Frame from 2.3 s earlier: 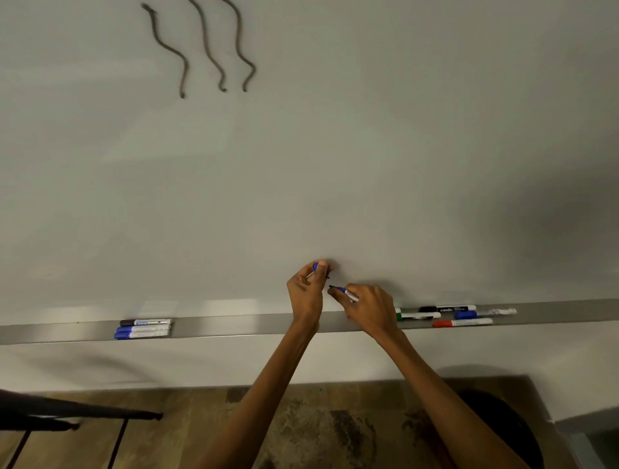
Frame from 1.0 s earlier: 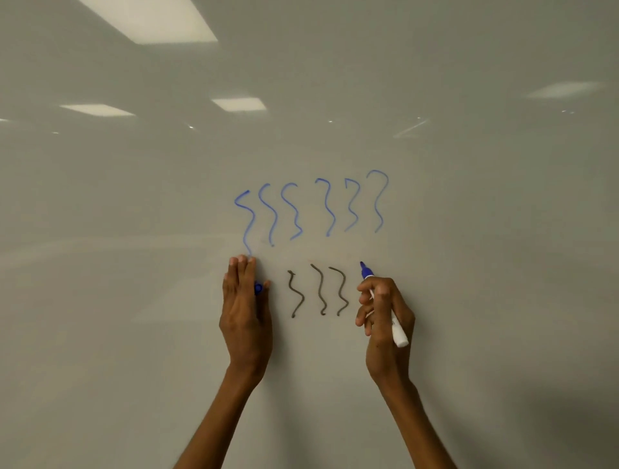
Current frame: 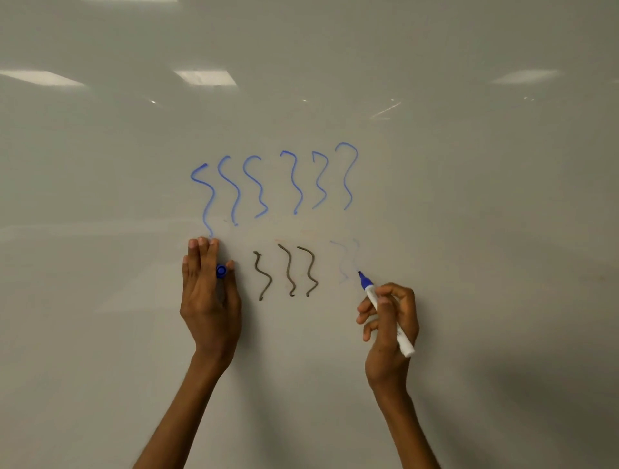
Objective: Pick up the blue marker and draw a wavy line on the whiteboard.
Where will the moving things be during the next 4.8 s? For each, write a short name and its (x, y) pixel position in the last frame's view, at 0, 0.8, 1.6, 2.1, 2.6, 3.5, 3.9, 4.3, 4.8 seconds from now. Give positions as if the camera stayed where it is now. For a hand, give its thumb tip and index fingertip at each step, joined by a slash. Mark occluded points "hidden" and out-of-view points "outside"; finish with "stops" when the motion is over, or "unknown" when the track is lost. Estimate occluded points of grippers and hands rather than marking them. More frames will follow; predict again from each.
blue marker with white barrel: (389, 316) (399, 334) (321, 421) (323, 444) outside outside outside outside hidden
left hand: (224, 266)/(206, 243) (229, 266)/(211, 243) (267, 404)/(284, 412) (272, 439)/(300, 456) outside outside outside outside outside
right hand: (385, 296)/(374, 297) (392, 313)/(387, 317) (315, 413)/(314, 414) (316, 434)/(314, 437) (340, 462)/outside outside outside outside outside

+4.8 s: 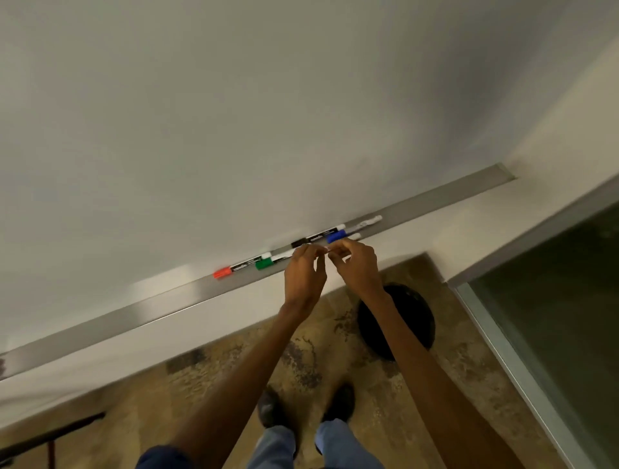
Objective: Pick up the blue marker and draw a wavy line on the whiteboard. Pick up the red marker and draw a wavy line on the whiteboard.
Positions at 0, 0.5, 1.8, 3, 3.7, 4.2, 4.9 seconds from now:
red marker with white barrel: (243, 265) (236, 266) (146, 293) hidden hidden outside outside
left hand: (320, 256)/(324, 253) (218, 291)/(231, 268) (106, 304)/(126, 290) outside unknown
right hand: (330, 254)/(330, 248) (247, 267)/(246, 255) (124, 297)/(145, 292) unknown

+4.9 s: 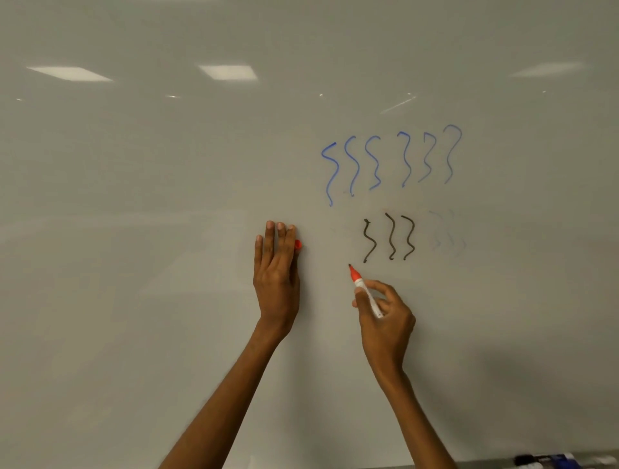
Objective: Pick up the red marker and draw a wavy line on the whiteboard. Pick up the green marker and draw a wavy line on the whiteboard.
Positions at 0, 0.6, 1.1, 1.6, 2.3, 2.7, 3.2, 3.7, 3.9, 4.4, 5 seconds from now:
red marker with white barrel: (367, 292) (372, 310) (362, 372) (398, 405) outside outside outside outside hidden hidden hidden
left hand: (291, 250)/(286, 227) (309, 304)/(314, 283) (329, 364)/(335, 352) (375, 402)/(380, 393) (561, 468)/(561, 468) outside outside outside outside outside outside/(501, 461)
right hand: (362, 288)/(365, 284) (367, 307)/(369, 302) (353, 375)/(356, 367) (393, 410)/(395, 398) outside outside outside outside outside outside outside/(517, 459)

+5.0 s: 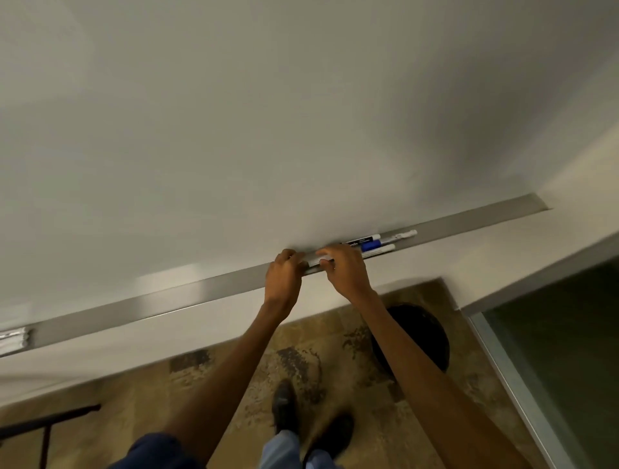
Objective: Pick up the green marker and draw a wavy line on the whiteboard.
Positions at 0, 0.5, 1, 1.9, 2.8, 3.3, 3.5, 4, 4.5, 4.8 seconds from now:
green marker with white barrel: (314, 261) (311, 260) (299, 262) (142, 215) outside outside outside outside outside outside
left hand: (298, 267)/(304, 257) (297, 264)/(299, 261) (276, 249)/(285, 263) outside unknown
right hand: (321, 262)/(320, 252) (317, 268)/(311, 256) (281, 259)/(286, 257) (90, 210)/(116, 213) outside outside unknown

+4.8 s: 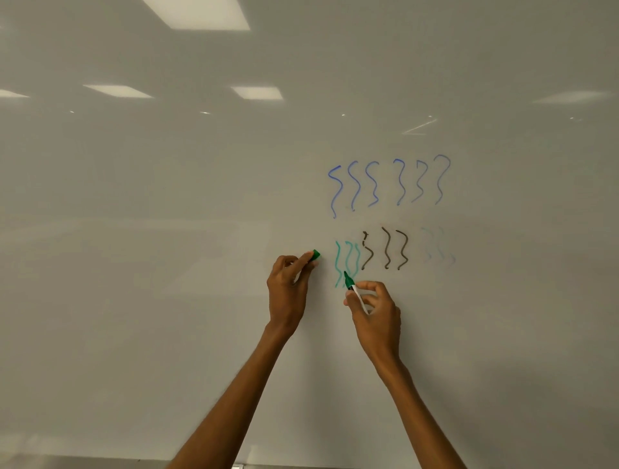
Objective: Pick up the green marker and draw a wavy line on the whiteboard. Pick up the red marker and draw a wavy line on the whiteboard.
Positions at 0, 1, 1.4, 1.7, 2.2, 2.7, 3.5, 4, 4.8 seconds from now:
green marker with white barrel: (357, 294) (336, 344) (326, 372) (297, 416) outside outside outside stops
left hand: (312, 265)/(311, 250) (311, 344)/(313, 333) (302, 375)/(305, 362) (281, 425)/(284, 411) outside outside/(235, 468) outside outside/(408, 446) outside
right hand: (349, 293)/(356, 288) (330, 350)/(328, 342) (322, 376)/(320, 372) (296, 423)/(293, 413) outside/(270, 463) outside outside/(288, 464) (438, 454)/(437, 447) outside

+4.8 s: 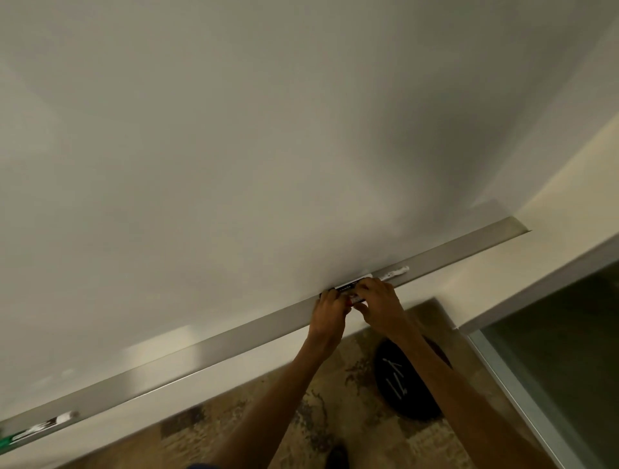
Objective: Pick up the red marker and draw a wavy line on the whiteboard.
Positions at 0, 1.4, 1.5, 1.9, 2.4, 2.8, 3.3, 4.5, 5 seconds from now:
red marker with white barrel: (354, 299) (130, 360) (38, 375) outside outside outside outside outside outside
left hand: (346, 310)/(351, 303) outside outside unknown
right hand: (356, 304)/(354, 294) (38, 406)/(83, 375) outside unknown

